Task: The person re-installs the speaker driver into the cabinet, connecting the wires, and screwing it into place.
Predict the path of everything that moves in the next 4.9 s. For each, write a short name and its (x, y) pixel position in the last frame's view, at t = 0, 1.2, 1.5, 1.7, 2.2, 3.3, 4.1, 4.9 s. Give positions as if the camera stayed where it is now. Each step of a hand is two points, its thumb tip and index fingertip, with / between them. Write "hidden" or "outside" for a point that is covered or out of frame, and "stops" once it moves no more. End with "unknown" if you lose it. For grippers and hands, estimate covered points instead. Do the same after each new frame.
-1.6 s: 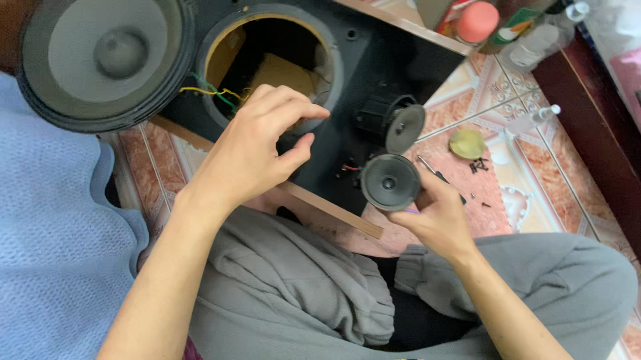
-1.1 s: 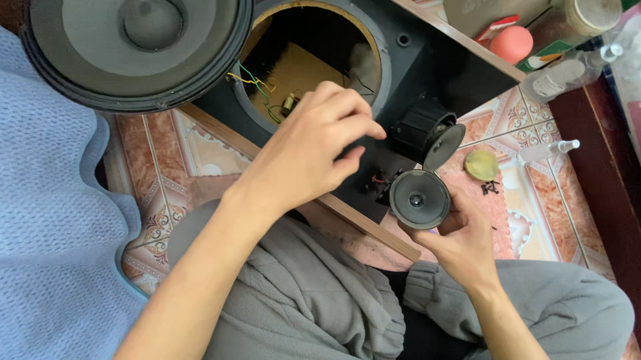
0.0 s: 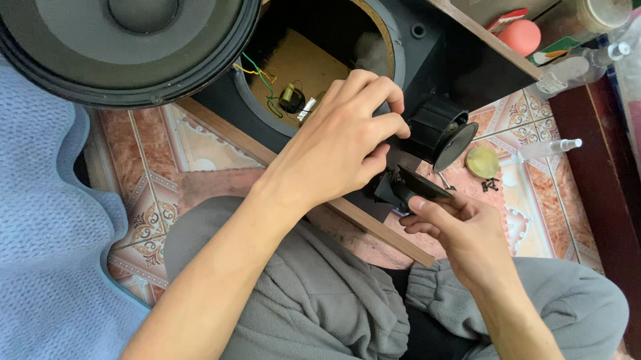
small black tweeter driver: (413, 188) (420, 183) (417, 182) (418, 182) (426, 190) (417, 190) (428, 196) (430, 198)
left hand: (381, 148)/(401, 138) (387, 162)/(391, 145) (386, 160)/(389, 145) (386, 166)/(392, 147) (385, 164)/(392, 145) (381, 140)/(405, 119) (400, 166)/(394, 174) (403, 168)/(403, 187)
right hand: (415, 206)/(413, 205) (427, 208)/(427, 202) (424, 205)/(420, 188) (426, 203)/(416, 185) (410, 222)/(426, 182) (400, 217)/(419, 193) (411, 224)/(420, 199) (413, 224)/(420, 201)

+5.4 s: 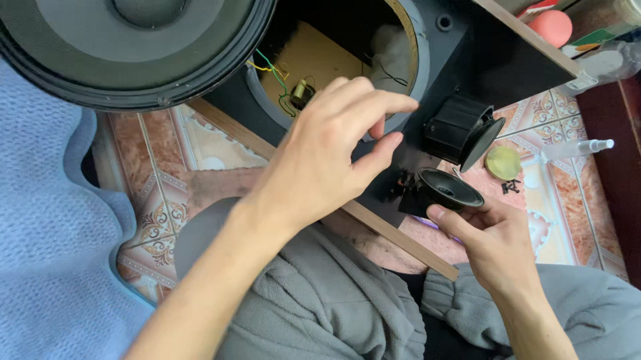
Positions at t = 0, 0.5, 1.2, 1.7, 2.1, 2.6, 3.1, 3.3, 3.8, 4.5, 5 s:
left hand: (396, 140)/(414, 114) (366, 147)/(413, 107) (363, 155)/(411, 108) (367, 153)/(410, 108) (382, 151)/(419, 112) (387, 151)/(413, 118) (384, 147)/(411, 112) (382, 148)/(411, 112) (384, 153)/(409, 116) (385, 153)/(411, 120) (388, 153)/(416, 127)
right hand: (433, 213)/(434, 213) (437, 215)/(438, 206) (428, 211)/(428, 199) (424, 227)/(431, 200) (421, 223)/(430, 205) (411, 227)/(428, 189) (400, 217)/(437, 180) (396, 216)/(422, 194) (394, 214)/(430, 184) (390, 211)/(424, 188) (409, 241)/(441, 196)

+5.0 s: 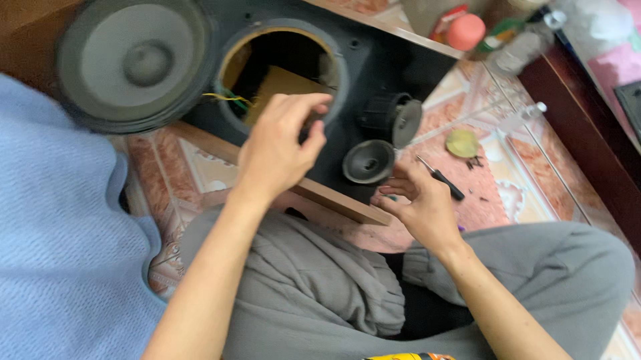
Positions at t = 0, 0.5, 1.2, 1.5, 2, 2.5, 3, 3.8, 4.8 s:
black-handled screwdriver: (442, 179) (442, 179) (444, 172) (491, 188) (448, 209) (494, 203) (545, 170) (486, 183) (491, 235)
left hand: (317, 133)/(330, 109) (342, 143)/(358, 115) (364, 192)/(389, 133) (314, 164)/(334, 128) (272, 180)/(279, 162) (268, 184)/(276, 167) (328, 175)/(337, 149) (365, 191)/(392, 145) (347, 178)/(349, 153)
right hand: (370, 209)/(388, 167) (453, 206)/(456, 196) (445, 185)/(449, 187) (484, 200)/(473, 198) (465, 214)/(457, 204) (521, 172)/(509, 183) (530, 160)/(529, 153) (482, 199)/(480, 194) (425, 230)/(420, 220)

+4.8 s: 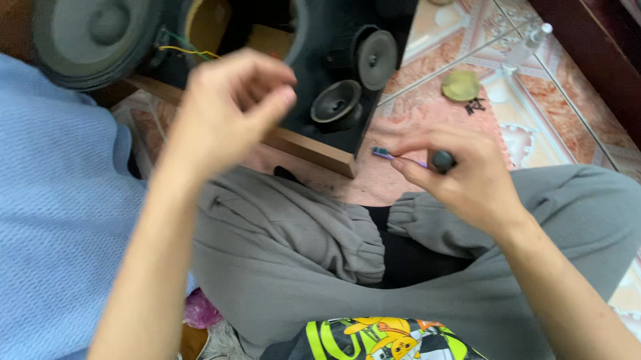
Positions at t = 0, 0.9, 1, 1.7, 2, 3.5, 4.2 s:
black-handled screwdriver: (441, 160) (477, 199) (476, 194) (426, 193) (412, 191) (351, 137) (346, 134)
left hand: (301, 114)/(303, 89) (348, 195)/(346, 186) (348, 194)/(349, 180) (344, 189)/(354, 177) (338, 189)/(346, 178) (324, 149)/(310, 165) (329, 167)/(295, 155)
right hand: (392, 170)/(387, 160) (519, 178)/(459, 182) (547, 179)/(479, 181) (441, 188)/(428, 189) (419, 191)/(406, 191) (350, 157)/(345, 151) (346, 151)/(344, 147)

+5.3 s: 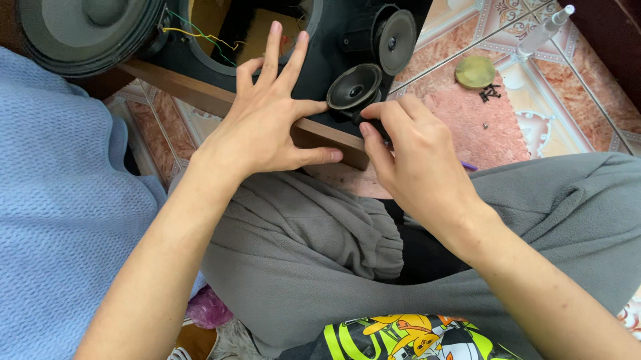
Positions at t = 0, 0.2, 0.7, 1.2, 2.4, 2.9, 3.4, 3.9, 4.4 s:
left hand: (342, 164)/(333, 113) (341, 164)/(335, 114) (343, 166)/(338, 113) (345, 167)/(336, 119) (341, 165)/(328, 112) (332, 160)/(320, 60) (332, 160)/(316, 105) (333, 158)/(322, 116) (332, 161)/(313, 107)

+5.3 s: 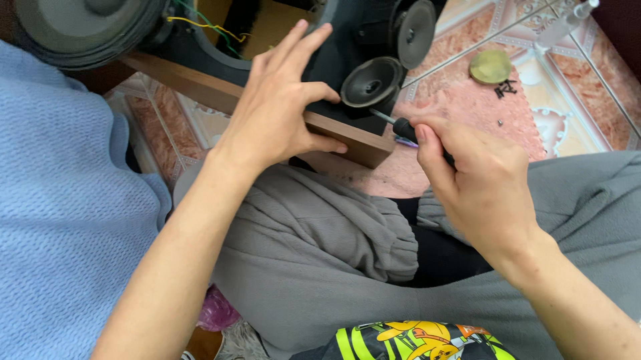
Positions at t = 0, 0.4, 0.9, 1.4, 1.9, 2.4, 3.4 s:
black-handled screwdriver: (414, 133) (447, 165) (390, 125) (374, 115) (372, 115) (390, 117) (370, 108)
right hand: (426, 139)/(415, 127) (467, 175)/(445, 160) (397, 147)/(388, 122) (379, 136)/(378, 122) (379, 142)/(382, 130) (395, 136)/(390, 105) (379, 132)/(381, 111)

